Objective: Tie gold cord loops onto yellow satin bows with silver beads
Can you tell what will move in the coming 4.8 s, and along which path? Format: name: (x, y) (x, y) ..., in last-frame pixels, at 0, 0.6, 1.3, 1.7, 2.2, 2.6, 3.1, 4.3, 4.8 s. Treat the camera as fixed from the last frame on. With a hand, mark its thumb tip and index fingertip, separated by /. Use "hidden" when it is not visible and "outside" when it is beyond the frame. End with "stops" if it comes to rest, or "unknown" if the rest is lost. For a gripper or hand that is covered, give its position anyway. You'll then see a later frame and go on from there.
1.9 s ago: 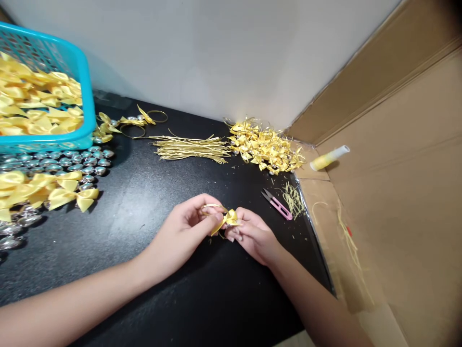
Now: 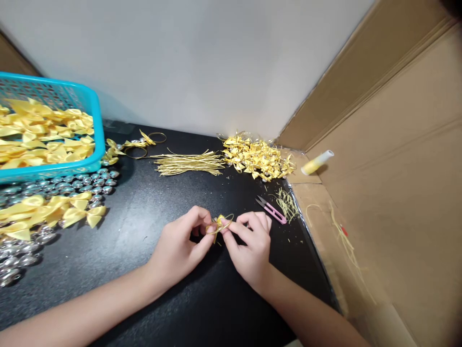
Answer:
yellow satin bow with silver bead and gold cord: (219, 224) (217, 223) (212, 216) (213, 215) (214, 216) (214, 215) (218, 219) (226, 243) (227, 242)
left hand: (212, 227)/(208, 230) (214, 225)/(207, 228) (212, 217)/(203, 218) (212, 215)/(209, 218) (213, 214)/(210, 218) (216, 210)/(212, 217) (217, 216)/(212, 218) (216, 242)/(220, 247) (217, 244)/(220, 249)
right hand: (224, 225)/(219, 227) (223, 225)/(218, 229) (239, 228)/(239, 229) (265, 214)/(268, 209) (300, 209)/(303, 202) (281, 209)/(276, 205) (296, 195)/(295, 193) (228, 247)/(229, 245) (234, 241)/(233, 254)

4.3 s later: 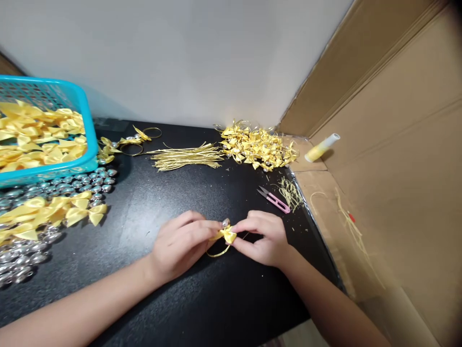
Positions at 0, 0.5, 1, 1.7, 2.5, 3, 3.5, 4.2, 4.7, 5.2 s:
yellow satin bow with silver bead and gold cord: (227, 235) (227, 234) (222, 220) (220, 210) (221, 213) (220, 215) (220, 214) (221, 217) stops
left hand: (216, 234)/(221, 239) (217, 237)/(220, 242) (220, 223)/(217, 220) (222, 213)/(218, 212) (218, 208)/(218, 208) (216, 208)/(213, 208) (216, 217)/(213, 218) (215, 222)/(216, 221) (213, 220)/(214, 220) (215, 223)/(218, 223)
right hand: (229, 239)/(229, 237) (234, 233)/(233, 246) (258, 210)/(257, 203) (233, 217)/(230, 217) (231, 213)/(226, 217) (232, 213)/(228, 217) (225, 214)/(226, 219) (229, 217)/(229, 220) (229, 222)/(229, 227) (228, 216)/(227, 219)

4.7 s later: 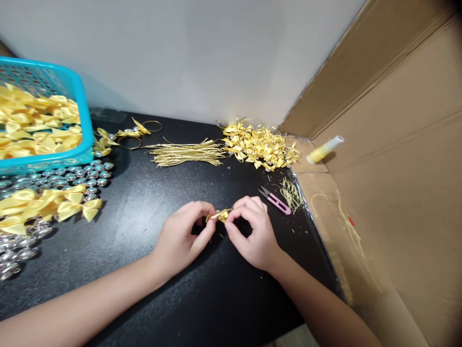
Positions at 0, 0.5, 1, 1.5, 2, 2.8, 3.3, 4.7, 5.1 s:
left hand: (213, 219)/(214, 220) (215, 223)/(218, 223) (219, 226)/(224, 226) (222, 224)/(223, 230) (219, 224)/(220, 227) (223, 213)/(220, 205) (222, 208)/(219, 201) (223, 213)/(223, 212) (220, 210)/(220, 208)
right hand: (230, 222)/(229, 227) (229, 216)/(228, 219) (228, 219)/(229, 220) (232, 216)/(232, 220) (232, 221)/(229, 223) (230, 218)/(222, 211) (232, 218)/(225, 213) (218, 233)/(219, 244) (217, 240)/(219, 252)

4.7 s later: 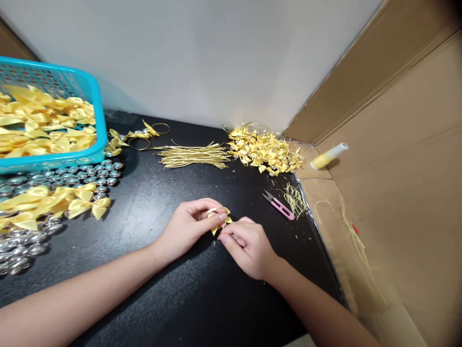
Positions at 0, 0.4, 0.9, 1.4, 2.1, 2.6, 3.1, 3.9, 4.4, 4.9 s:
left hand: (229, 216)/(228, 215) (226, 213)/(225, 211) (230, 219)/(225, 224) (226, 210)/(225, 210) (225, 212)/(229, 209) (226, 220)/(229, 210) (221, 216)/(223, 208) (218, 217)/(217, 217) (218, 218)/(215, 218) (219, 218)/(213, 220)
right hand: (223, 235)/(223, 247) (221, 242)/(223, 255) (223, 240)/(224, 253) (234, 243)/(239, 257) (288, 199)/(286, 202) (309, 199)/(306, 197) (234, 228)/(231, 215) (232, 222)/(225, 221) (229, 226)/(219, 225) (231, 224)/(221, 225)

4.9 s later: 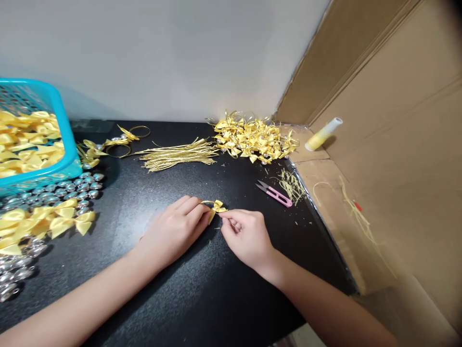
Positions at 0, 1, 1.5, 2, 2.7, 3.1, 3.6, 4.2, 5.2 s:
right hand: (225, 220)/(215, 223) (224, 222)/(220, 228) (223, 224)/(220, 229) (222, 225)/(220, 232) (221, 228)/(220, 231) (221, 229)/(220, 234) stops

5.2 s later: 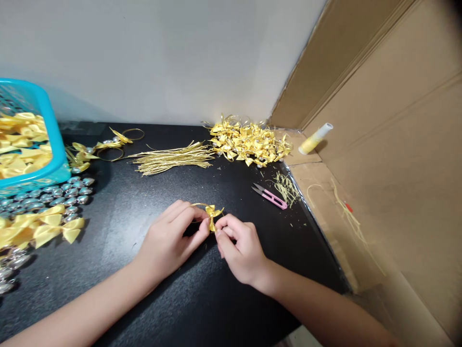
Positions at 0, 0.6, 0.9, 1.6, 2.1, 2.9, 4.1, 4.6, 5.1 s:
left hand: (208, 219)/(206, 225) (207, 220)/(205, 226) (207, 219)/(205, 227) (208, 224)/(207, 227) (214, 228)/(209, 240) (216, 225)/(215, 228) (218, 222)/(212, 232) (216, 227)/(215, 234) (216, 220)/(209, 232)
right hand: (217, 233)/(217, 241) (217, 233)/(215, 238) (216, 233)/(214, 237) (215, 231)/(213, 236) (215, 231)/(214, 234) (219, 227)/(215, 233) (221, 219)/(215, 216) (218, 221)/(217, 227) (235, 211)/(236, 217)

